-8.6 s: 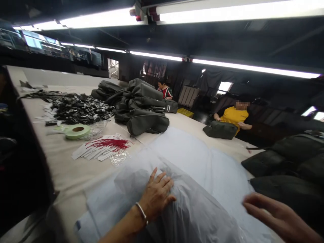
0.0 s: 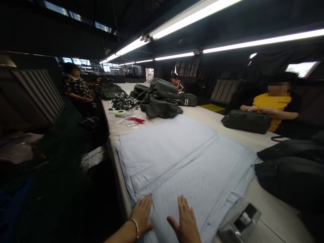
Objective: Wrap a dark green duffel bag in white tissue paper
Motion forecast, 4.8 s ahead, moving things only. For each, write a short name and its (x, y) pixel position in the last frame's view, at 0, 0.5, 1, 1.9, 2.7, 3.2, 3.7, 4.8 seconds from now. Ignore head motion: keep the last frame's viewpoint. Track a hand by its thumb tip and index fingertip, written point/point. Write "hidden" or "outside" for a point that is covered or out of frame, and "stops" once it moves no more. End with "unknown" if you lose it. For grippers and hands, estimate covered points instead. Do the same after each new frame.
white tissue paper sheet: (185, 172) (163, 157) (161, 153) (155, 149) (163, 145) (160, 141) (154, 139) (165, 147)
left hand: (153, 227)/(153, 202) (139, 177)/(143, 168) (138, 176)/(144, 172) (138, 162)/(142, 163) unknown

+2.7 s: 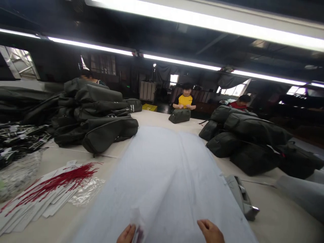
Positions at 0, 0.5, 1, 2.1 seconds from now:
white tissue paper sheet: (165, 186) (175, 188) (171, 196) (166, 185)
right hand: (197, 219)/(198, 227) (200, 213)/(199, 215) (163, 239)/outside (208, 216)/(210, 224)

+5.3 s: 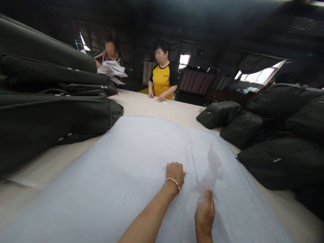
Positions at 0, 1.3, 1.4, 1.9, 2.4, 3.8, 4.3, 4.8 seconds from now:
white tissue paper sheet: (154, 179) (154, 175) (155, 173) (154, 173) (155, 174) (167, 190) (159, 191) (156, 180)
left hand: (184, 173)/(183, 171) (176, 164)/(173, 156) (177, 166)/(173, 156) (174, 167)/(170, 156) (174, 171)/(170, 158) (175, 169)/(170, 157) (173, 175)/(169, 161) (176, 191)/(168, 172)
right hand: (208, 192)/(207, 188) (178, 173)/(177, 163) (178, 174)/(178, 164) (175, 176)/(178, 167) (174, 179)/(177, 169) unknown

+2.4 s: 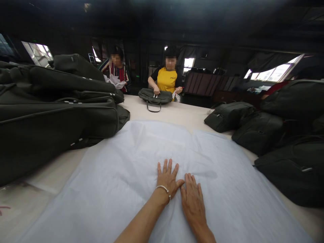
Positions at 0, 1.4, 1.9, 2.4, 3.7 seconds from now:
white tissue paper sheet: (162, 181) (175, 199) (166, 200) (163, 188) (162, 181)
left hand: (182, 178)/(178, 164) (184, 177)/(178, 163) (181, 182)/(176, 167) (185, 201)/(176, 179) (184, 203)/(176, 180)

